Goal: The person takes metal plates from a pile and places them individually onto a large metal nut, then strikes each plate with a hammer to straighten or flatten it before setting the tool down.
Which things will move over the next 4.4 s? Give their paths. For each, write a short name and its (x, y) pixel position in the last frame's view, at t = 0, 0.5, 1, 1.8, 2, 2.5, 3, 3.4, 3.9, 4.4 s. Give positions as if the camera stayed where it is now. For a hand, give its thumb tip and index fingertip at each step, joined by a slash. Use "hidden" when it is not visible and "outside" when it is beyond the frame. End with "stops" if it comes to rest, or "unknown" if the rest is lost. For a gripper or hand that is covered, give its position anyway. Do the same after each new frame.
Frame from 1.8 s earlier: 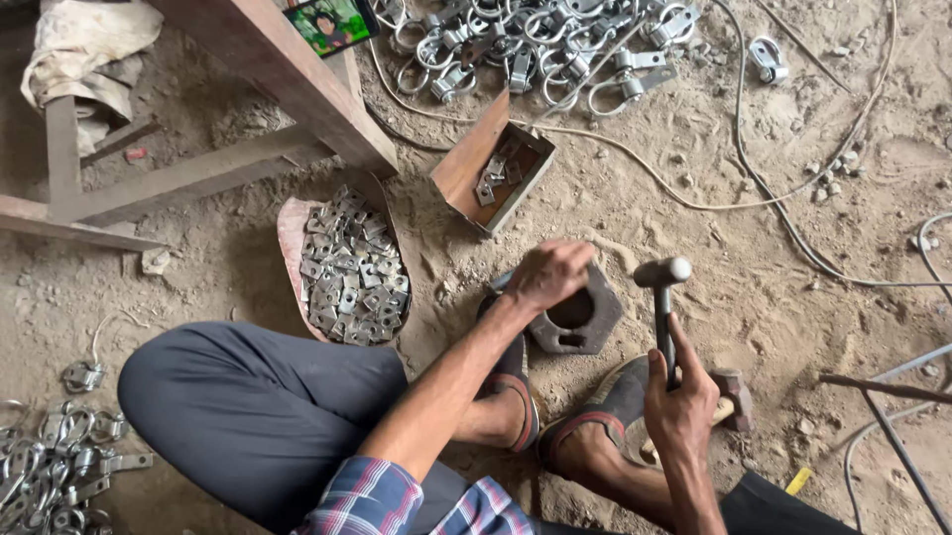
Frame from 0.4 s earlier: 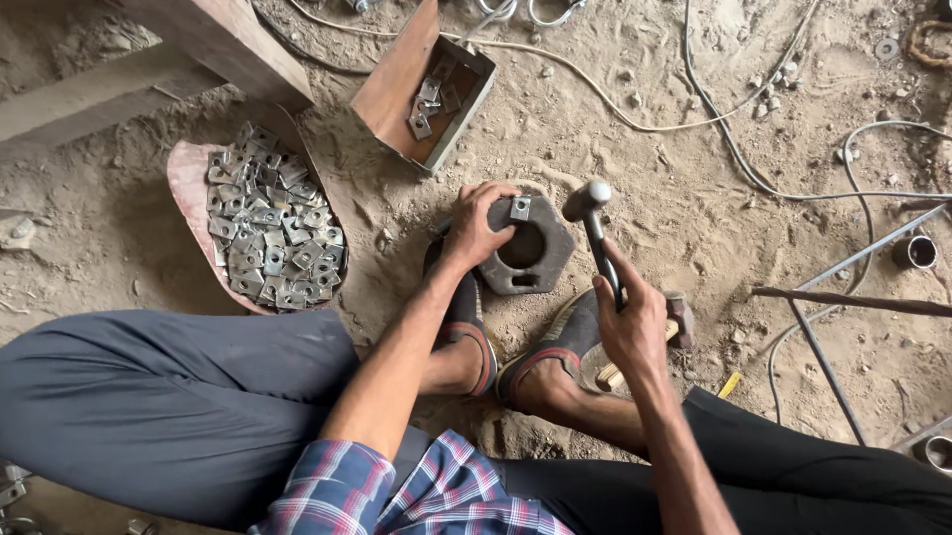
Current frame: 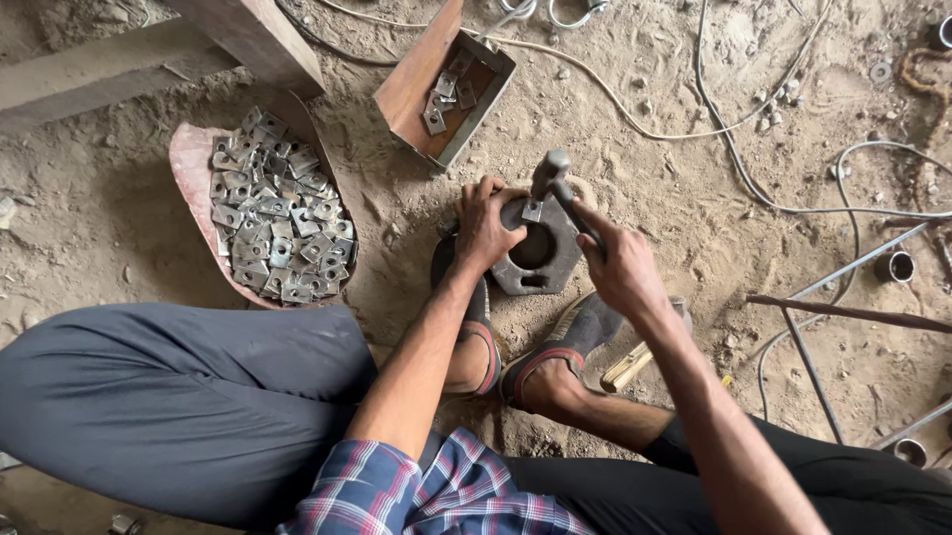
small steel hammer with dark handle: (568, 201) (565, 199) (584, 216) (616, 255) (626, 258) (570, 272) (557, 271) (579, 265) (591, 257) (588, 255)
right hand: (586, 235)/(583, 201) (586, 233)/(580, 194) (598, 243)/(593, 204) (615, 293)/(624, 256) (627, 299)/(636, 267) (588, 312)/(583, 278) (575, 323)/(569, 271) (597, 313)/(593, 275) (596, 308)/(605, 264) (595, 307)/(606, 257)

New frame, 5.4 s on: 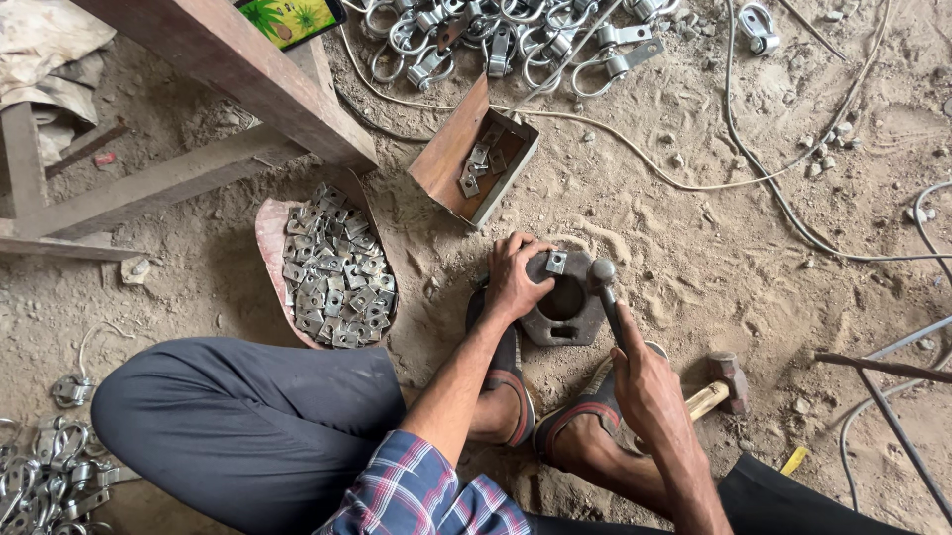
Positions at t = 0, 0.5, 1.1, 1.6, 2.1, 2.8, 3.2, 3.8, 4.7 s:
small steel hammer with dark handle: (610, 302) (612, 299) (595, 250) (612, 163) (616, 144) (594, 239) (599, 198) (592, 227) (672, 330)
right hand: (617, 353)/(628, 303) (620, 349)/(630, 304) (612, 294)/(606, 251) (621, 236)/(620, 193) (631, 215)/(630, 169) (609, 258)/(601, 230) (612, 223)/(603, 193) (611, 241)/(594, 222) (671, 376)/(685, 334)

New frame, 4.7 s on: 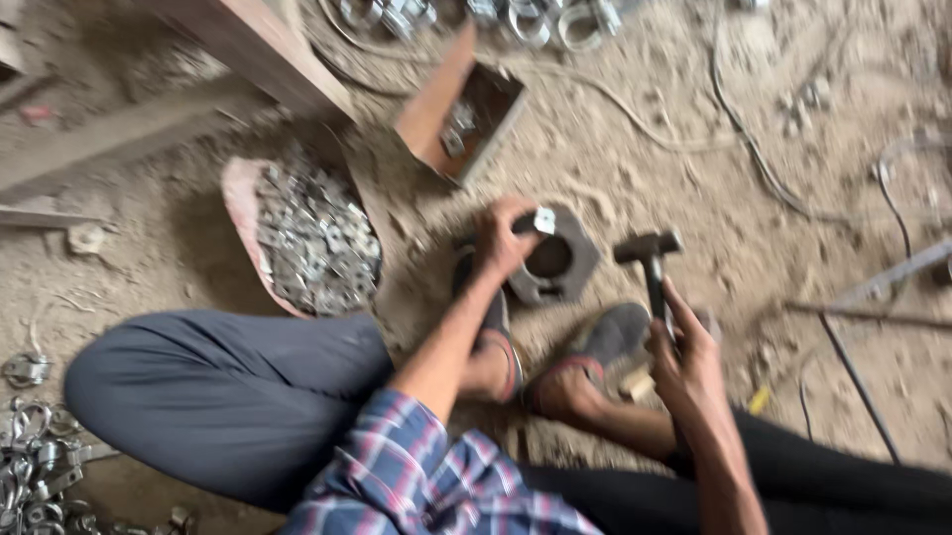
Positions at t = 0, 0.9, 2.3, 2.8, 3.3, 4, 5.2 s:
small metal plate with hole: (544, 220) (570, 296) (581, 293) stops
steel punch: hidden (491, 220) (481, 188) (502, 184) (547, 206) (584, 236) (580, 277)
left hand: (548, 230)/(536, 208) (555, 272)/(562, 259) (474, 203)/(465, 194) (507, 194)/(498, 167) (541, 208)/(537, 166) (561, 241)/(568, 206) (570, 281)/(598, 258)
right hand: (654, 324)/(667, 283) (648, 322)/(661, 284) (654, 322)/(664, 282) (653, 322)/(664, 282) (655, 314)/(666, 275) (650, 312)/(664, 272) (663, 304)/(656, 286)

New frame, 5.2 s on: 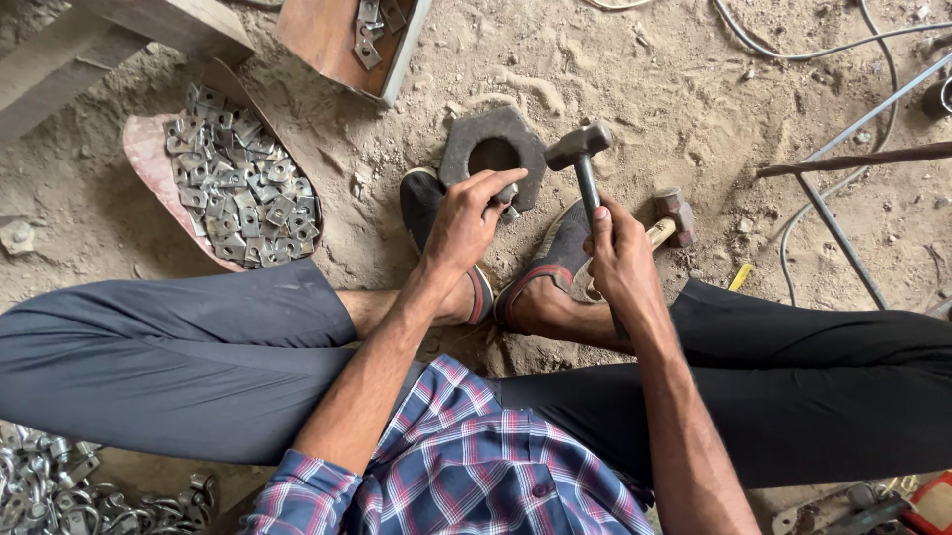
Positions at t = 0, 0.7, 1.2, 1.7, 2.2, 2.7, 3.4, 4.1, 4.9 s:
small steel hammer with dark handle: (586, 181) (596, 161) (604, 163) (626, 171) (564, 235) (583, 228) (560, 206) (675, 242) (579, 203)
left hand: (503, 202)/(525, 171) (512, 194)/(498, 133) (515, 201)/(501, 135) (516, 213)/(495, 147) (516, 218)/(486, 144) (506, 209)/(465, 136) (521, 210)/(471, 134) (523, 211)/(472, 135) (523, 207)/(464, 133)
right hand: (600, 209)/(596, 191) (612, 203)/(603, 178) (618, 203)/(612, 176) (611, 228)/(599, 218) (554, 280)/(559, 274) (573, 273)/(575, 283) (556, 247)/(555, 266) (600, 286)/(595, 282) (574, 244)/(565, 266)

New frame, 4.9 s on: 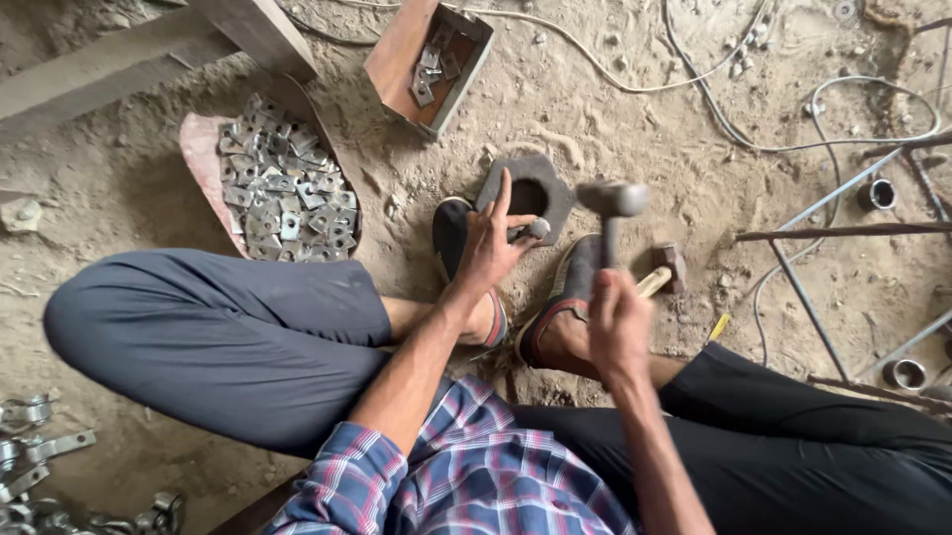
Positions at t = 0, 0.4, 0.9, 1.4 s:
small steel hammer with dark handle: (610, 233) (570, 255) stops
right hand: (606, 269)/(592, 290) (583, 288)/(590, 290) (585, 291)/(580, 308) (579, 296)/(578, 307)

